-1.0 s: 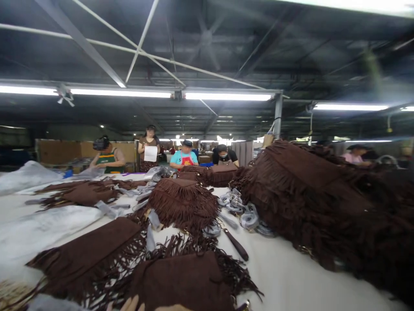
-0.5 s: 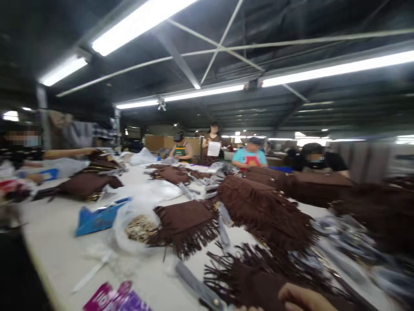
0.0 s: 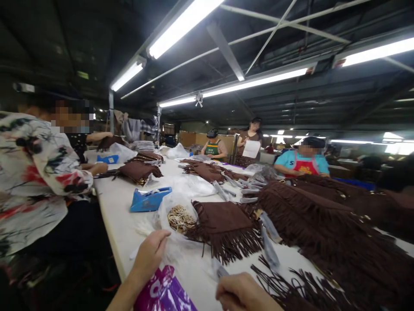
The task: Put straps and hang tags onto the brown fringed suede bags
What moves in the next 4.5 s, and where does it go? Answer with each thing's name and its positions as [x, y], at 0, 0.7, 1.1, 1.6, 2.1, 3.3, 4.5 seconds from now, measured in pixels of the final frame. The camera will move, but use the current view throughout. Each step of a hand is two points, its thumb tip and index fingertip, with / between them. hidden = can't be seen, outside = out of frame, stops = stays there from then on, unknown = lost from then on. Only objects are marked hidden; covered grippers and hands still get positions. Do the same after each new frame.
brown fringed suede bag: [304, 295] [304, 295] [304, 295] [304, 295] outside outside outside
right hand: [218, 294]/[209, 299] [194, 258]/[189, 260] outside unknown

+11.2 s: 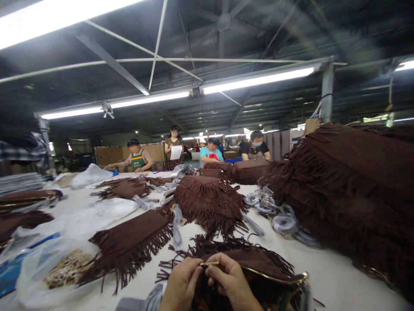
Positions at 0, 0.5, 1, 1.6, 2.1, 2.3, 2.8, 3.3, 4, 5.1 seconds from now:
coiled strap in grey wrapping: [154, 300] [158, 299] [159, 299] [156, 306] [161, 306] [162, 301] [160, 302] [160, 309] [160, 310] outside
left hand: [200, 268]/[206, 274] [197, 269]/[202, 279] [199, 274]/[206, 273] [199, 251]/[199, 262] [227, 280]/[222, 293] [216, 266]/[215, 281] [211, 260]/[211, 273] [214, 269]/[211, 281] [212, 271]/[211, 283] [158, 269]/[162, 267]
right hand: [207, 264]/[208, 268] [205, 267]/[213, 244] [204, 266]/[211, 244] [211, 274]/[208, 250] [220, 248]/[216, 245] [236, 234]/[227, 236] [217, 254]/[217, 257] [213, 267]/[215, 275] [215, 270]/[215, 278] outside

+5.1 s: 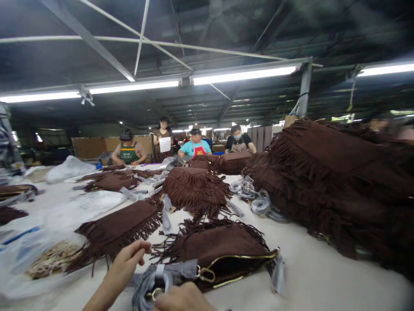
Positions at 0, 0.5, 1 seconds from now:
coiled strap in grey wrapping: [157, 286] [191, 280] [222, 275]
left hand: [147, 250]/[151, 249] [199, 264]/[200, 261] [198, 242]/[205, 247]

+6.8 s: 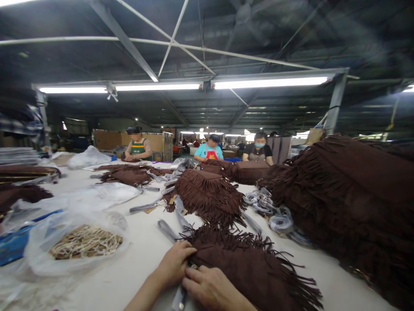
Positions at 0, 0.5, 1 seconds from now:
left hand: [184, 261]/[197, 254] [187, 262]/[198, 259] [201, 256]/[201, 265]
right hand: [192, 288]/[188, 287] outside unknown

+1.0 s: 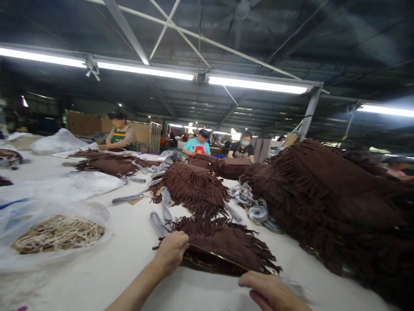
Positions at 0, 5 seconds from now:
brown fringed suede bag: [220, 249] [216, 259]
left hand: [187, 244]/[187, 252] [97, 234]/[98, 234]

